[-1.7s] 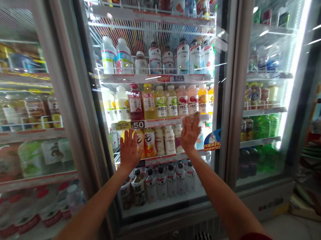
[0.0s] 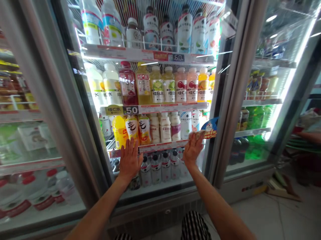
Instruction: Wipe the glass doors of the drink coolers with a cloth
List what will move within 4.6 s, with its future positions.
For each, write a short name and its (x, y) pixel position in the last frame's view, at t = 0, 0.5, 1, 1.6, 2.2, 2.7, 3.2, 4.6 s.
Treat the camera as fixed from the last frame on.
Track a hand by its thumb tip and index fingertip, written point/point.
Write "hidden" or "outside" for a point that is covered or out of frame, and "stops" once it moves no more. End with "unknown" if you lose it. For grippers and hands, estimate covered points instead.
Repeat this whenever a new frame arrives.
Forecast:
crumpled beige cloth: (196, 137) (159, 145) (130, 166) (126, 151) (157, 149) (177, 132) (197, 141) (174, 129)
left hand: (142, 154)/(138, 141) (133, 163)/(131, 151) (117, 170)/(108, 157) (116, 171)/(110, 159) (136, 164)/(136, 151) (151, 160)/(154, 148) (158, 159)/(162, 148) (146, 147)/(145, 135)
right hand: (186, 144)/(190, 135) (161, 155)/(157, 148) (136, 169)/(126, 166) (132, 163)/(123, 158) (161, 155)/(154, 150) (173, 148)/(169, 140) (189, 147)/(192, 138) (179, 136)/(175, 127)

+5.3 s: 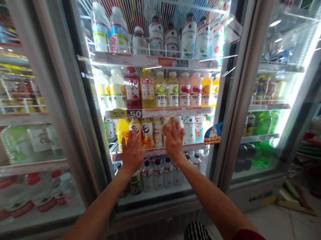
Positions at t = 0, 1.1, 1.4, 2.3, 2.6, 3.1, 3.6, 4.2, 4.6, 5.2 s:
crumpled beige cloth: (172, 125) (135, 113) (114, 106) (129, 68) (227, 61) (153, 56) (95, 30) (143, 96) (150, 108) (144, 97)
left hand: (143, 147)/(140, 134) (114, 148)/(104, 134) (108, 146)/(96, 131) (109, 94)/(94, 72) (118, 90)/(106, 67) (155, 75)/(152, 57) (116, 51)/(110, 35) (130, 102)/(137, 92) (141, 114)/(149, 107) (140, 102)/(141, 92)
right hand: (170, 137)/(167, 128) (137, 131)/(129, 122) (121, 124)/(109, 116) (135, 86)/(124, 75) (211, 71)/(215, 60) (152, 89)/(149, 71) (177, 86)/(177, 73) (171, 96)/(168, 86) (170, 99)/(167, 89) (171, 102)/(166, 94)

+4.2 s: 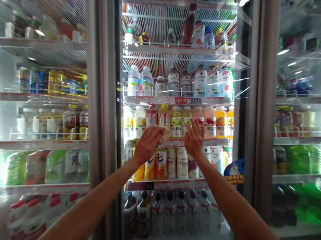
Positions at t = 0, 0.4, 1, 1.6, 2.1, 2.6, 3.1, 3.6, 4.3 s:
crumpled beige cloth: (162, 134) (167, 144) (163, 134) (163, 125) (165, 128) (189, 146) (171, 113) (177, 150) (192, 174)
framed glass cooler door: (45, 117) (45, 117) (45, 117) (45, 117) (45, 117) (45, 117) (45, 117) (45, 117) (33, 128)
left hand: (151, 138)/(157, 131) (160, 149)/(167, 143) (160, 139)/(161, 130) (161, 135)/(167, 128) (157, 126)/(162, 115) (184, 151)/(194, 146) (173, 133)/(180, 123) (175, 155)/(177, 141) (107, 171)/(92, 162)
right hand: (187, 132)/(184, 124) (186, 136)/(183, 127) (187, 139)/(183, 131) (189, 146)/(187, 135) unknown

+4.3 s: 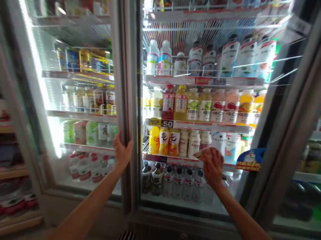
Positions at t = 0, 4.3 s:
crumpled beige cloth: (204, 153) outside
framed glass cooler door: (80, 97) outside
right hand: (209, 158)/(209, 151) outside

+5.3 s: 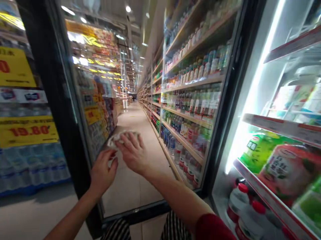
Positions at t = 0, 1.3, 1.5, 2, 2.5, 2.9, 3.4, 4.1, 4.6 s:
crumpled beige cloth: (120, 139) (150, 144) (155, 145) (148, 152) (129, 140) (122, 135) (134, 133) (188, 129) (199, 142)
left hand: (116, 158)/(117, 152) (150, 155)/(151, 142) (157, 151)/(158, 142) (141, 149)/(147, 144) (128, 144)/(135, 138) (121, 141)/(128, 134) (131, 137)/(132, 125) (122, 151)/(117, 136) (134, 157)/(130, 143)
right hand: (127, 150)/(119, 141) (147, 162)/(147, 151) (159, 163)/(159, 152) (160, 167)/(159, 156) (158, 165)/(156, 154) (161, 164)/(159, 154) (142, 159)/(135, 147) (178, 137)/(183, 128) (187, 149)/(192, 140)

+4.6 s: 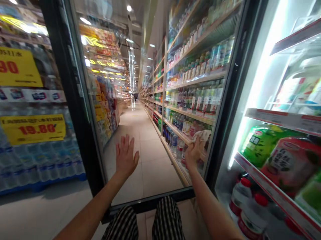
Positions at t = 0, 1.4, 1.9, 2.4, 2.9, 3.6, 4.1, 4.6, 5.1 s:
crumpled beige cloth: (201, 137) (148, 154) (178, 131) (169, 149) (171, 141) (186, 141) (160, 130) (107, 140) (134, 129)
left hand: (137, 152)/(134, 138) (150, 155)/(154, 157) (134, 144)/(133, 134) (138, 162)/(137, 150) (130, 163)/(128, 150) (122, 170)/(120, 157) (112, 171)/(109, 157) (103, 166)/(97, 151) (113, 152)/(108, 137)
right hand: (189, 144)/(194, 136) (150, 174)/(149, 157) (168, 146)/(163, 137) (164, 160)/(163, 149) (170, 153)/(167, 143) (173, 152)/(174, 142) (152, 148)/(149, 137) (113, 157)/(104, 151) (140, 139)/(130, 133)

